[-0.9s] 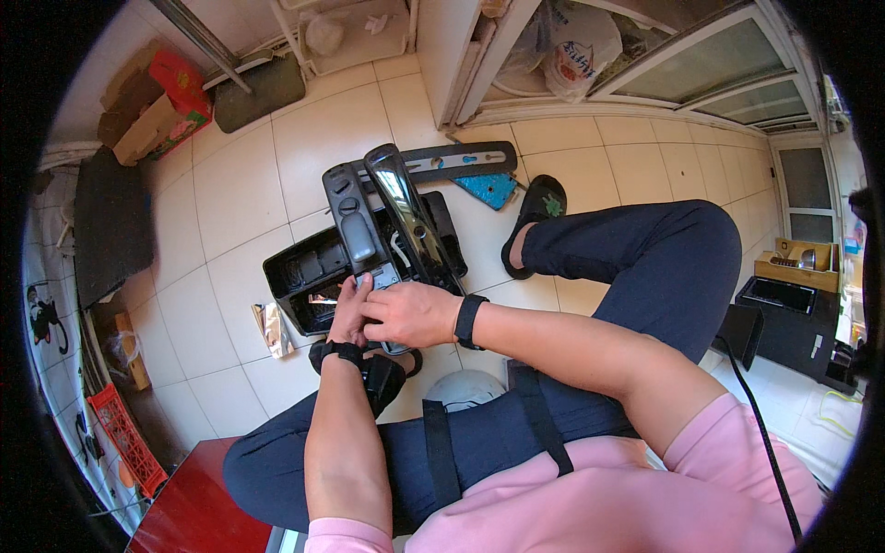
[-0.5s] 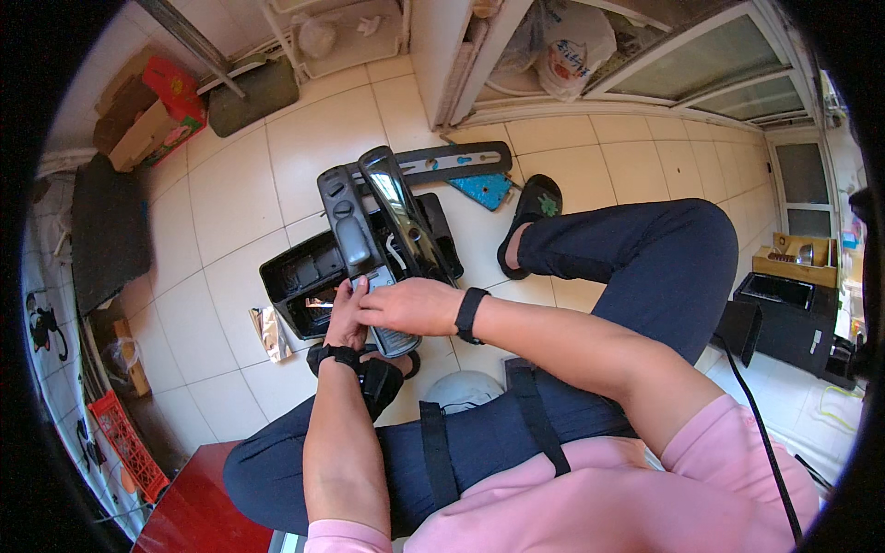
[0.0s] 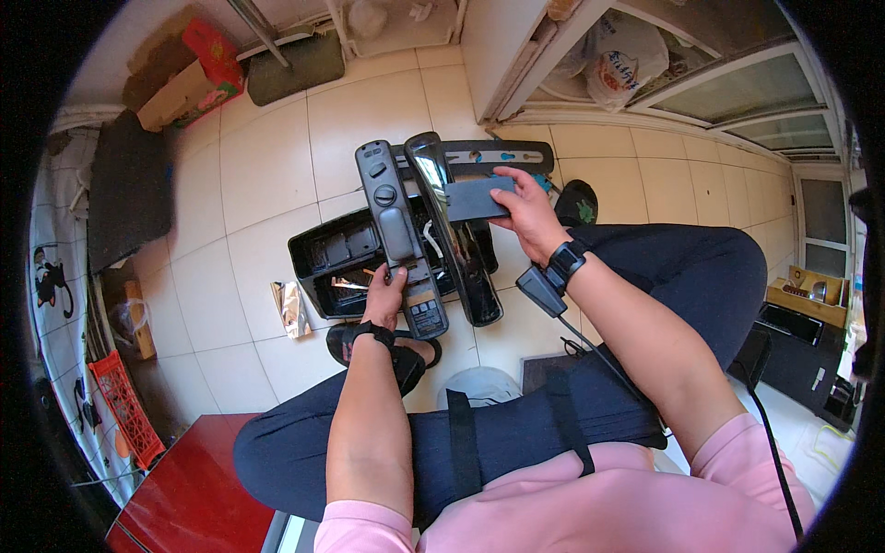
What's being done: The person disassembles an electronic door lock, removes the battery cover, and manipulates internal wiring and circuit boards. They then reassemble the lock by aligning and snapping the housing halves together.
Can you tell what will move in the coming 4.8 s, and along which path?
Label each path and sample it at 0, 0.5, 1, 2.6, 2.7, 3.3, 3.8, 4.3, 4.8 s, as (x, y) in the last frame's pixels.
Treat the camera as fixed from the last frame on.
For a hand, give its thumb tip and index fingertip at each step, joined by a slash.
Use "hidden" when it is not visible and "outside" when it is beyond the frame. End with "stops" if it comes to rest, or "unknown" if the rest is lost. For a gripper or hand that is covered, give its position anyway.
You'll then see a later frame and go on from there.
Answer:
grey door lock panel with knobs: (397, 235) (397, 237) (397, 236) (364, 258) (365, 258) (369, 252) stops
dark grey battery cover: (478, 198) (483, 218) (486, 242) (501, 253) (489, 280) (434, 320) stops
left hand: (404, 267)/(392, 261) (404, 278)/(394, 271) (381, 248)/(381, 251) (362, 258)/(360, 254) (364, 258)/(360, 255) (375, 255)/(354, 258) (364, 264)/(352, 258) (415, 286)/(416, 255) (415, 285)/(415, 265)
right hand: (491, 192)/(491, 173) (492, 197)/(483, 203) (493, 214)/(486, 221) (481, 225)/(478, 240) (462, 250)/(468, 262) (429, 298)/(420, 263) (431, 292)/(426, 273) (427, 285)/(424, 273) (431, 275)/(431, 274)

